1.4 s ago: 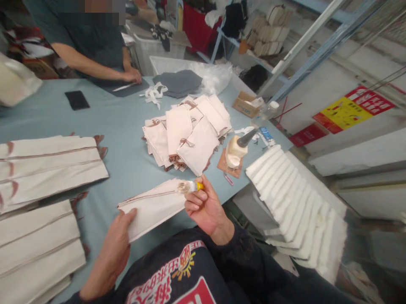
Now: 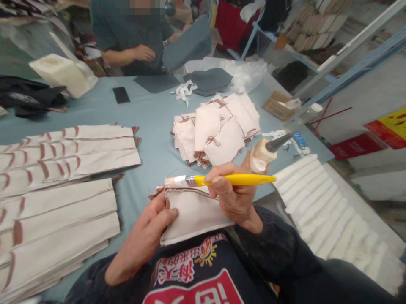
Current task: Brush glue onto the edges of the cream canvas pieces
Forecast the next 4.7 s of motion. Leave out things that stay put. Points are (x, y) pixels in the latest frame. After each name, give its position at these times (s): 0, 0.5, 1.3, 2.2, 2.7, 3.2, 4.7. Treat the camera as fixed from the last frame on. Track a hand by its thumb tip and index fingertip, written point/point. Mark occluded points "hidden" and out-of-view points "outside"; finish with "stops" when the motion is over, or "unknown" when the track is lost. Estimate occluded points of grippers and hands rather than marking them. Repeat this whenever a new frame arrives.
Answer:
yellow-handled glue brush: (219, 180) (214, 193) (212, 209) (234, 179) (235, 208) (236, 242) (249, 184)
cream canvas piece with brown trim: (192, 213) (190, 212) (183, 206) (177, 186) stops
left hand: (180, 207)/(185, 194) (178, 203)/(176, 209) (183, 199)/(184, 202) (176, 204)/(175, 222) (176, 206)/(179, 222) (174, 206)/(176, 226) (179, 210)/(185, 225)
right hand: (210, 178)/(203, 185) (199, 190)/(195, 198) (189, 210)/(185, 214) (248, 165)/(232, 179) unknown

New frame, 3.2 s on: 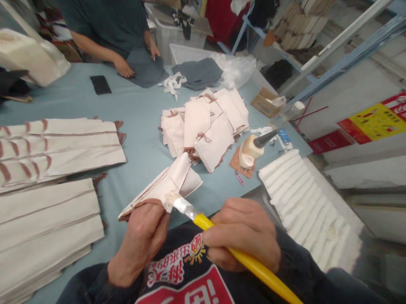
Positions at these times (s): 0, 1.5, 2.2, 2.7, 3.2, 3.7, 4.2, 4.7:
yellow-handled glue brush: (225, 242) (238, 182) (201, 164) (211, 168) (212, 171) (202, 164) (211, 161) (194, 163)
cream canvas piece with brown trim: (165, 188) (166, 186) (171, 198) (178, 196) (178, 193) (165, 197) (176, 198) (182, 203)
left hand: (162, 207)/(163, 228) (167, 211)/(173, 225) (159, 225)/(166, 214) (148, 195)/(147, 192) (166, 190)/(157, 207) (169, 192)/(174, 197) (164, 191)/(169, 198) (174, 199)/(175, 200)
right hand: (197, 254)/(194, 240) (231, 181)/(221, 173) (187, 177)/(186, 174) (202, 183)/(199, 178) (213, 178)/(199, 164) (173, 169)/(178, 180) (173, 165)/(179, 176) (171, 168)/(175, 179)

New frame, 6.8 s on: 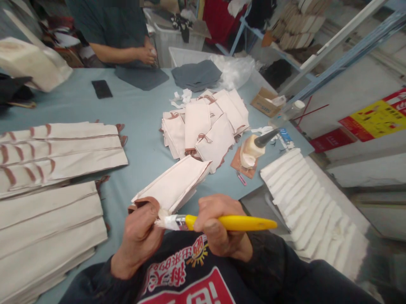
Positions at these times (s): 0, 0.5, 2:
yellow-handled glue brush: (216, 223) (228, 210) (204, 160)
cream canvas piece with brown trim: (173, 186) (171, 186) (181, 199)
left hand: (160, 212)/(157, 235) (162, 210)/(164, 229) (172, 198)/(171, 215)
right hand: (201, 222)/(193, 229) (210, 212)/(201, 221) (197, 158)/(191, 156)

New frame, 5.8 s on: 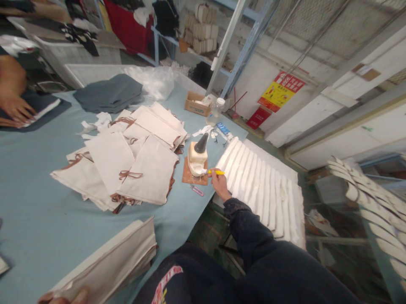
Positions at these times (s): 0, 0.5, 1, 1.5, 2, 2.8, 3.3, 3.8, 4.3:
yellow-handled glue brush: (211, 172) (211, 178) (191, 188) outside outside outside outside outside (98, 298)
cream canvas piece with brown trim: hidden hidden (110, 267) outside outside outside outside outside outside
right hand: (210, 170)/(209, 171) (210, 178)/(208, 176) (197, 185)/(192, 187) (101, 298)/(98, 302) outside outside outside outside (79, 295)/(105, 294)

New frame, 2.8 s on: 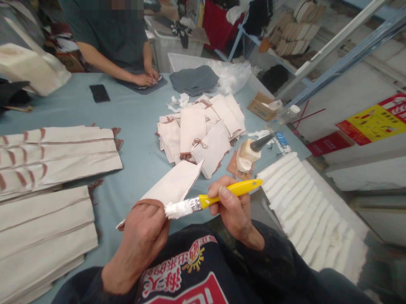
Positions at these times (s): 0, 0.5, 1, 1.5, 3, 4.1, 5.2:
yellow-handled glue brush: (214, 198) (213, 200) (213, 197) (216, 186) (202, 179) (200, 176) (220, 171)
cream canvas piece with brown trim: (168, 188) (167, 186) (162, 187) (164, 186) (178, 209) (177, 210) (171, 195)
left hand: (163, 211)/(166, 229) (163, 207)/(164, 226) (161, 207)/(164, 223) (162, 206)/(167, 221) (170, 207)/(172, 215) (169, 209)/(175, 210) (178, 222)/(194, 223)
right hand: (222, 189)/(210, 201) (216, 186)/(209, 199) (212, 181)/(208, 196) (217, 175)/(212, 189) (206, 173)/(196, 179) (206, 175)/(195, 177) (223, 169)/(214, 170)

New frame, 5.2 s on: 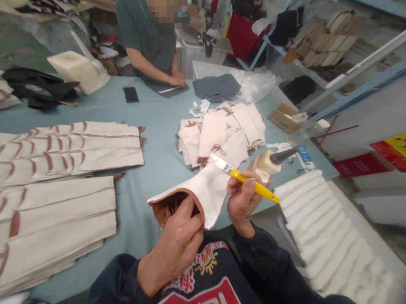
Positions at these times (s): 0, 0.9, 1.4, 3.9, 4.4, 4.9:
yellow-handled glue brush: (244, 179) (213, 181) (198, 181) (266, 186) (314, 200) (283, 194)
cream canvas piece with brown trim: (193, 196) (91, 230) (70, 236) (122, 187) stops
cream canvas piece with brown cord: (230, 149) (230, 149) (230, 149) (230, 149) (232, 157) (206, 184)
left hand: (198, 224)/(213, 228) (117, 216)/(117, 231) (86, 220)/(93, 221) (191, 165)/(180, 161) (229, 155)/(223, 157) (202, 176)/(198, 174)
right hand: (249, 178)/(237, 178) (214, 174)/(211, 176) (199, 175)/(198, 177) (279, 182)/(264, 185) (334, 199)/(311, 199) (275, 188)/(266, 187)

